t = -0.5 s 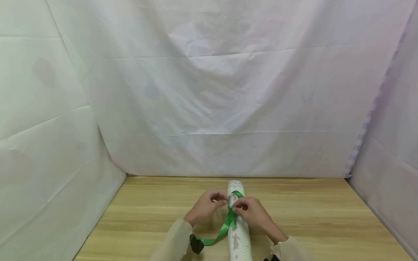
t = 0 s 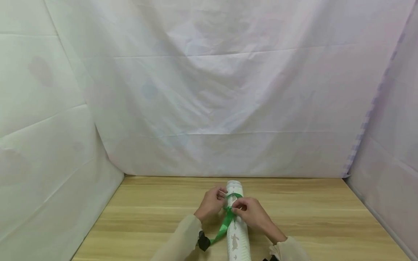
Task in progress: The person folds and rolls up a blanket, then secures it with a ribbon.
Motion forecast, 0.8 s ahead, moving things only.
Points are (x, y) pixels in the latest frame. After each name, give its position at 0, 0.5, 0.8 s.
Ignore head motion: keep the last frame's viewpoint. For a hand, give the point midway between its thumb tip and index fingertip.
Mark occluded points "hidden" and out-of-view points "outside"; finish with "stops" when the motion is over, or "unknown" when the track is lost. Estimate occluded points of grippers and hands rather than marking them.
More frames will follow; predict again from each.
left hand: (227, 199) (214, 203) (212, 211)

